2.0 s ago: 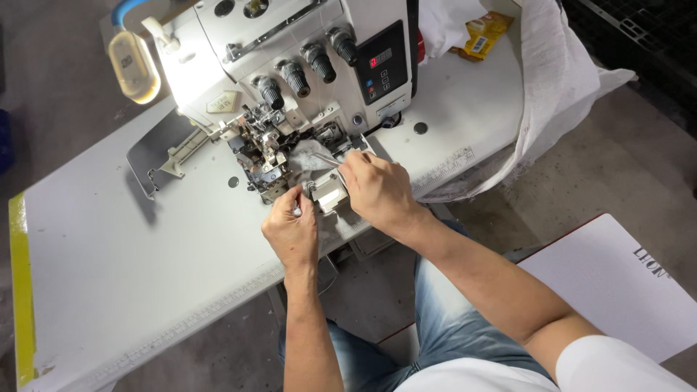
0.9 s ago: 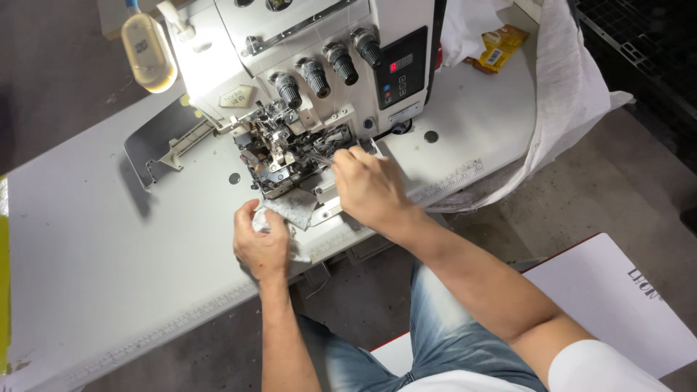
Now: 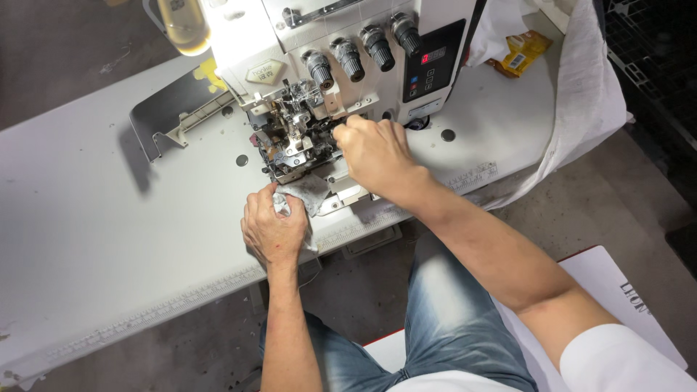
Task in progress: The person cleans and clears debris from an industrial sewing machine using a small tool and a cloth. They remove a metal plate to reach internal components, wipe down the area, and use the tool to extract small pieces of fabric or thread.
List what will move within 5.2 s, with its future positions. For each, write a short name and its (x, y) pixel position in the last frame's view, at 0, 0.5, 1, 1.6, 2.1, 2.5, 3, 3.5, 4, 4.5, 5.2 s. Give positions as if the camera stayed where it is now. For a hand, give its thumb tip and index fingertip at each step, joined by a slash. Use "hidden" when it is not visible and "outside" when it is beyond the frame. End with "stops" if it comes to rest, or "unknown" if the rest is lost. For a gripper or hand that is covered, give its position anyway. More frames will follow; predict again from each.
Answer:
white cleaning cloth: (302, 197) (301, 197) (302, 195) (303, 196) (301, 196) (302, 198) (304, 198) (308, 198) (361, 176) (341, 166) (330, 213)
metal tweezers: (342, 152) (339, 153) (337, 151) (361, 159) (404, 131) (438, 108) (480, 80) (446, 119) (406, 163) (358, 167) (320, 179)
left hand: (288, 199)/(276, 188) (288, 199)/(276, 189) (288, 198)/(276, 189) (287, 198)/(276, 189) (284, 202)/(273, 189) (285, 202)/(275, 189) (285, 202)/(275, 189) (291, 201)/(286, 198) (343, 170)/(348, 164) (336, 163)/(333, 166) (308, 191)/(308, 193)
right hand: (348, 142)/(347, 151) (354, 156)/(362, 163) (350, 160)/(349, 161) (376, 164)/(374, 170) (526, 54)/(527, 63) (463, 35)/(468, 46) (458, 24)/(472, 43) (482, 4)/(474, 52) (429, 175)/(415, 161) (375, 177)/(359, 173) (340, 184)/(334, 191)

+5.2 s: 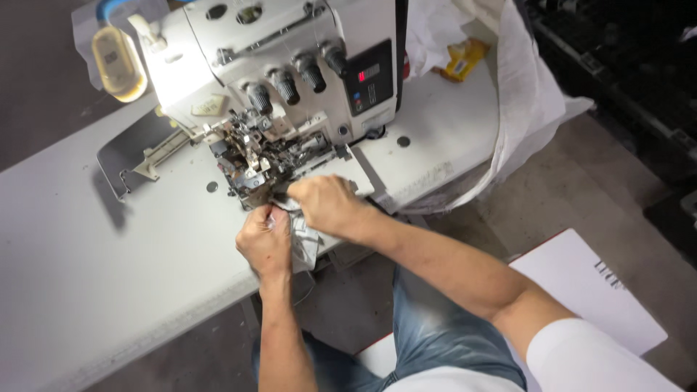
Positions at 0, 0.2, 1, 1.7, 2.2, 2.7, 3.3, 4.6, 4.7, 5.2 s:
white cleaning cloth: (298, 226) (301, 216) (296, 224) (304, 224) (283, 215) (300, 227) (302, 240) (300, 228) stops
metal tweezers: (283, 196) (305, 174) (300, 181) (304, 175) hidden hidden hidden hidden hidden hidden
left hand: (275, 208)/(275, 210) (278, 203)/(280, 202) (283, 199)/(278, 194) (284, 198)/(283, 194) (290, 200)/(277, 194) (286, 206)/(283, 203) (286, 213)/(280, 208) (289, 207)/(280, 200) (288, 208)/(285, 204) (288, 210)/(286, 205)
right hand: (303, 198)/(299, 205) (321, 186)/(318, 191) (315, 187)/(312, 189) (316, 188)/(318, 196) (295, 191)/(292, 186) (301, 185)/(299, 183) (282, 195)/(279, 185) (286, 188)/(285, 180) (285, 209)/(288, 187) (293, 179)/(290, 178)

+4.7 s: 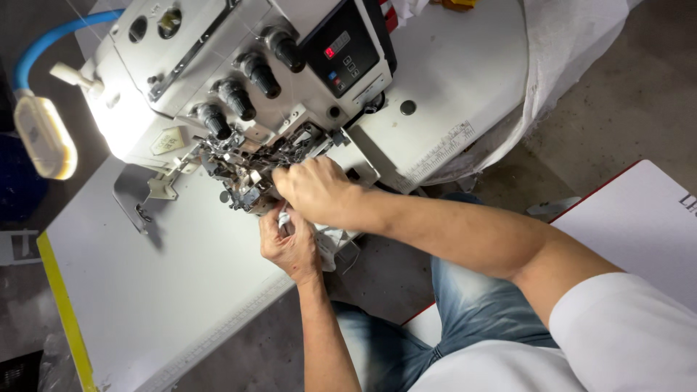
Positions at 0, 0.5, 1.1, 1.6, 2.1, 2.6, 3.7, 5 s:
white cleaning cloth: (307, 229) (309, 226) (295, 205) (298, 217) (310, 222) (298, 214) (245, 246) (301, 200)
metal tweezers: hidden hidden (298, 179) (308, 170) (320, 161) (333, 150) (310, 182) (344, 139)
left hand: (290, 209)/(285, 206) (290, 211)/(287, 208) (301, 214)/(301, 213) (296, 215)/(296, 212) (291, 204)/(280, 200) (275, 247)/(279, 238) (232, 254)/(214, 253) (287, 221)/(288, 213)
right hand: (291, 208)/(288, 186) (289, 179)/(286, 177) (312, 184)/(322, 188) (302, 193)/(300, 186) (303, 189)/(305, 194) (356, 156)/(356, 169) (320, 182)/(331, 186) (357, 163)/(362, 171)

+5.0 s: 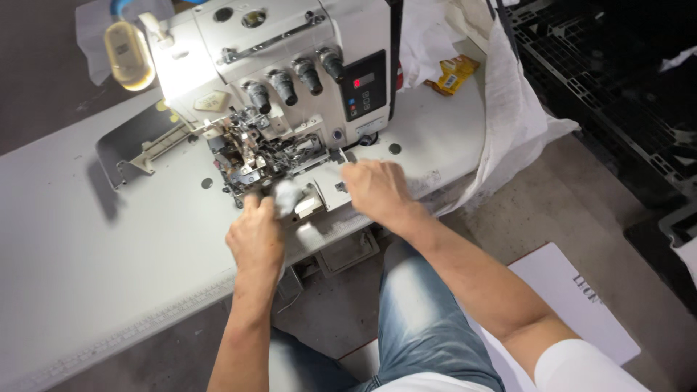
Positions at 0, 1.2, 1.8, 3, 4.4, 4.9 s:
white cleaning cloth: (286, 203) (252, 225) (265, 179) (298, 159) (294, 170) (298, 173)
metal tweezers: (344, 157) (281, 188) (311, 196) (311, 157) (298, 184) (306, 172)
left hand: (269, 219)/(270, 212) (238, 237)/(230, 232) (279, 168)/(274, 167) (297, 162)/(290, 150) (293, 200)/(287, 206) (297, 205)/(293, 205)
right hand: (350, 179)/(351, 187) (291, 198)/(287, 188) (326, 212)/(320, 196) (320, 177)/(315, 160) (312, 193)/(301, 188) (318, 185)/(308, 176)

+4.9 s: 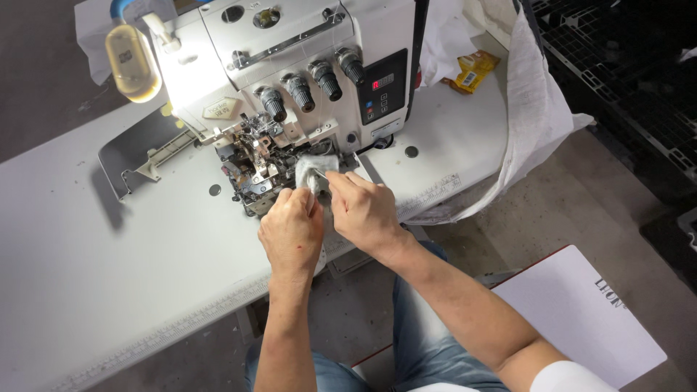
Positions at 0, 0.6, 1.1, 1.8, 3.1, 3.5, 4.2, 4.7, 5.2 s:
white cleaning cloth: (313, 174) (300, 168) (294, 181) (297, 181) (283, 169) (293, 182) (293, 179) (291, 187) (202, 255)
metal tweezers: (322, 174) (307, 155) (296, 168) (305, 173) hidden (308, 172) (299, 164) (304, 163) (323, 184)
left hand: (312, 208)/(308, 208) (309, 204)/(304, 203) (311, 210)/(303, 210) (294, 192)/(294, 182) (299, 194)/(295, 189) (297, 193)/(295, 185) (305, 188)/(301, 184) (297, 218)/(298, 218) (188, 276)/(178, 246)
right hand: (336, 187)/(324, 178) (318, 169)/(307, 163) (312, 181)/(301, 174) (318, 185)/(311, 179) (294, 179)/(291, 174) (319, 192)/(314, 188) (316, 184)/(307, 180) (319, 185)/(312, 186) (338, 191)/(345, 210)

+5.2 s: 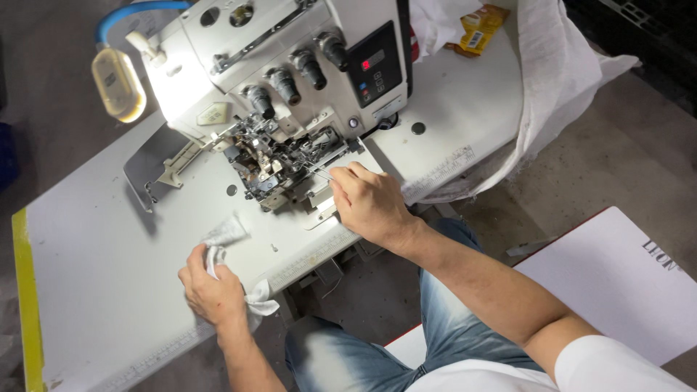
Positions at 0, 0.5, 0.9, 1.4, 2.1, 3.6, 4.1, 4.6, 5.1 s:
white cleaning cloth: (225, 253) (216, 224) (206, 213) (243, 208) (231, 207) (219, 181) (236, 181) (232, 179) (215, 179)
metal tweezers: (323, 173) (293, 162) (314, 172) (372, 161) (268, 177) (221, 194) (210, 193) (221, 177) (197, 197)
left hand: (216, 272)/(203, 246) (232, 235)/(229, 228) (225, 219)/(226, 216) (251, 177)/(263, 176) (227, 219)/(234, 203) (232, 190)/(226, 178) (237, 194)/(235, 192) (236, 187)/(231, 180) (222, 191)/(213, 180)
right hand: (341, 178)/(349, 197) (313, 175)/(306, 175) (332, 180)/(321, 172) (387, 180)/(385, 169) (279, 186)/(282, 166) (235, 207)/(220, 200) (209, 189)/(208, 188) (214, 167)/(219, 174) (204, 207)/(196, 203)

